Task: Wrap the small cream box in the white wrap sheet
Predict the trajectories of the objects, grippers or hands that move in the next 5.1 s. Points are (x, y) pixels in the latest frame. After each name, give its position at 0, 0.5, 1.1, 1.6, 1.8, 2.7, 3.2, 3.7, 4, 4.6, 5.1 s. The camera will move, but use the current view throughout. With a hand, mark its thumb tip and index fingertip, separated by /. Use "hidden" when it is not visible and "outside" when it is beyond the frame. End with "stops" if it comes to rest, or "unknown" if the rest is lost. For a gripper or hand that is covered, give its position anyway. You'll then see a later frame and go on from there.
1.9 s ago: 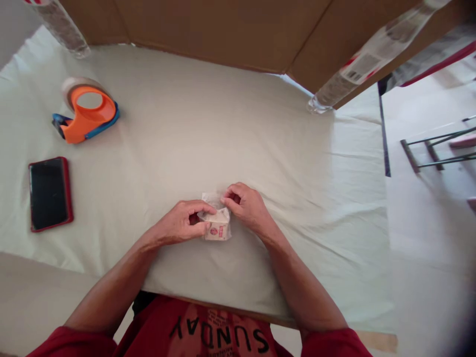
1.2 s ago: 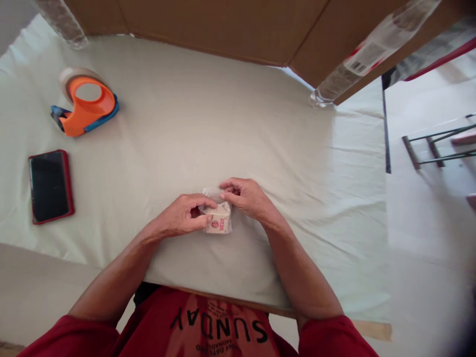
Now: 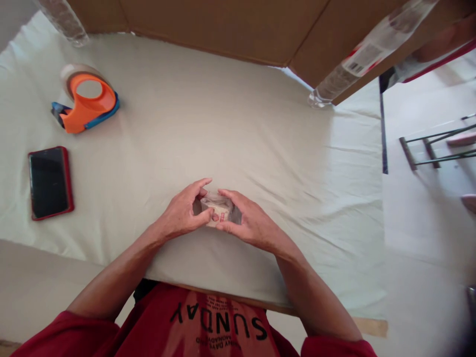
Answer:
left hand: (209, 209)/(210, 180) (213, 213)/(216, 182) (212, 210)/(216, 188) (213, 209)/(218, 194) (213, 209)/(218, 195) (211, 210)/(216, 191) (208, 210)/(216, 190) (199, 200)/(204, 180) (204, 209)/(207, 189) (210, 217)/(217, 189) (214, 217)/(216, 197)
right hand: (216, 219)/(215, 193) (218, 215)/(216, 189) (218, 211)/(212, 203) (216, 213)/(209, 210) (217, 213)/(209, 211) (215, 216)/(214, 199) (216, 218)/(218, 197) (235, 202)/(230, 186) (230, 203)/(225, 190) (227, 204)/(223, 199) (231, 194)/(230, 198)

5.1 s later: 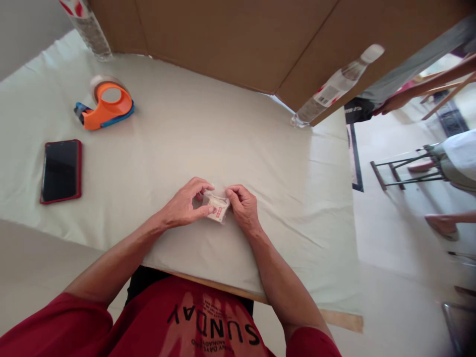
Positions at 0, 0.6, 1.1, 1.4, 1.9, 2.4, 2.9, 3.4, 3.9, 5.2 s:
white translucent wrap sheet: (216, 204) (219, 195) (218, 191) (225, 189) (224, 190) (220, 194) (221, 190) (219, 191) (223, 184) (219, 205)
left hand: (212, 208)/(215, 191) (211, 203)/(213, 188) (211, 197)/(217, 181) (210, 192)/(212, 179) (202, 190)/(200, 193) (185, 185)/(188, 183) (201, 185)/(201, 181) (202, 181)/(206, 173) (196, 177)/(198, 168) (207, 221)/(212, 188)
right hand: (228, 190)/(226, 194) (232, 166)/(232, 174) (230, 187)/(235, 179) (241, 184)/(239, 186) (241, 183)/(239, 186) (251, 184)/(251, 177) (247, 182)/(245, 181) (247, 181)/(244, 186) (254, 180)/(253, 184) (219, 216)/(219, 193)

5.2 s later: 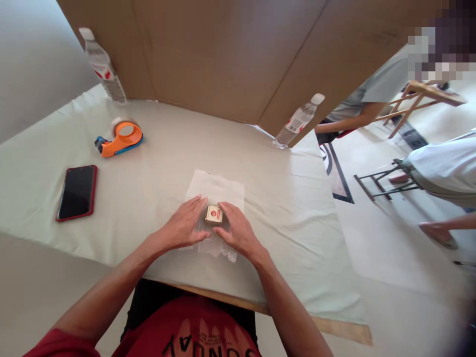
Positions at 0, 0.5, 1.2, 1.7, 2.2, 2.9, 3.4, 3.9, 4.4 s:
small cream box with red print: (214, 215) (266, 213) (271, 215) (267, 215) (212, 212) stops
white translucent wrap sheet: (215, 211) (211, 216) (211, 216) (211, 216) (211, 216) (211, 216) (211, 216) (212, 215) (214, 200)
left hand: (205, 232)/(208, 202) (206, 232)/(208, 202) (207, 231)/(208, 206) (201, 220)/(205, 202) (196, 219)/(204, 197) (195, 221)/(204, 198) (191, 237)/(198, 218) (195, 237)/(199, 237) (206, 216)/(206, 216)
right hand: (216, 227)/(215, 206) (262, 217)/(268, 204) (235, 225)/(232, 216) (259, 216)/(265, 203) (213, 218)/(207, 200) (209, 218)/(210, 202) (211, 219)/(213, 200) (212, 221)/(212, 202) (222, 222)/(223, 212)

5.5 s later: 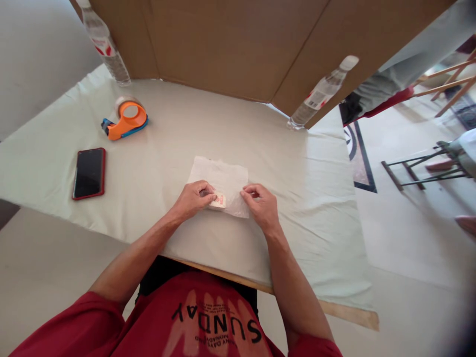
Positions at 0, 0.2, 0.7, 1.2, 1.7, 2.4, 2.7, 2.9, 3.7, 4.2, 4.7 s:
white translucent wrap sheet: (219, 185) (220, 185) (217, 186) (217, 187) (221, 187) (228, 185) (230, 186) (232, 186) (232, 190) (230, 191) (228, 191)
left hand: (215, 195)/(213, 197) (215, 195)/(213, 196) (198, 192)/(199, 190) (190, 195)/(185, 187) (200, 193)/(193, 194) (207, 191)/(204, 188) (209, 189)/(204, 187) (211, 187)/(208, 188) (214, 199)/(219, 198) (216, 200)/(217, 200) (216, 201)/(217, 203)
right hand: (243, 191)/(244, 194) (239, 199)/(234, 199) (216, 209)/(211, 199) (209, 207)/(210, 198) (208, 204)/(210, 198) (208, 203)/(210, 196) (208, 203)/(211, 197) (210, 204)/(212, 198) (245, 208)/(253, 198) (236, 200)/(248, 186) (233, 196)/(242, 181)

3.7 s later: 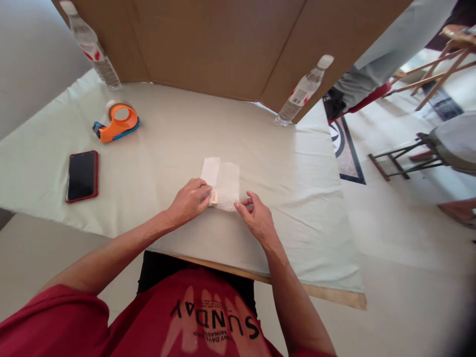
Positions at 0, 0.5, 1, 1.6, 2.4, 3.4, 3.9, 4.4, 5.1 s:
small cream box with red print: (213, 197) (214, 199) (215, 199) (219, 201) (222, 202) (214, 200) (214, 201) (215, 200) (213, 190)
left hand: (206, 195)/(212, 194) (208, 196)/(210, 196) (209, 197)/(210, 199) (209, 198)/(216, 197) (210, 200)/(219, 197) (208, 196)/(204, 193) (205, 195)/(209, 195) (212, 196)/(207, 198) (212, 195)/(220, 188)
right hand: (236, 203)/(244, 193) (228, 195)/(240, 182) (224, 191)/(233, 177) (224, 186)/(231, 175) (228, 191)/(235, 178) (213, 204)/(216, 181) (220, 203)/(222, 181) (215, 206)/(212, 180) (222, 187)/(215, 182)

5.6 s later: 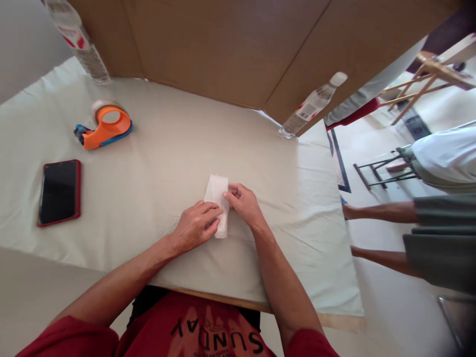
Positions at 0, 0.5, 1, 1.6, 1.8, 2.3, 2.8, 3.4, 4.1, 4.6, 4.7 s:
small cream box with red print: (216, 213) (216, 213) (216, 213) (215, 220) (215, 222) (213, 226) (211, 216) (213, 210) (214, 211) stops
white translucent wrap sheet: (217, 204) (217, 203) (218, 203) (217, 216) (216, 222) (213, 226) (211, 213) (213, 208) stops
left hand: (216, 218)/(224, 215) (216, 218)/(223, 213) (216, 217)/(221, 212) (212, 214)/(213, 197) (211, 217)/(211, 214) (198, 229)/(215, 213) (209, 211)/(207, 209) (208, 213)/(206, 201) (211, 218)/(209, 205) (211, 221)/(214, 204) (210, 221)/(214, 206)
right hand: (224, 193)/(225, 187) (219, 188)/(222, 194) (219, 187)/(216, 188) (218, 213)/(211, 210) (222, 227)/(210, 221) (223, 233)/(211, 221) (215, 216)/(211, 200) (212, 219)/(222, 189) (213, 218)/(219, 200) (213, 222)/(216, 200) (213, 222)/(216, 199)

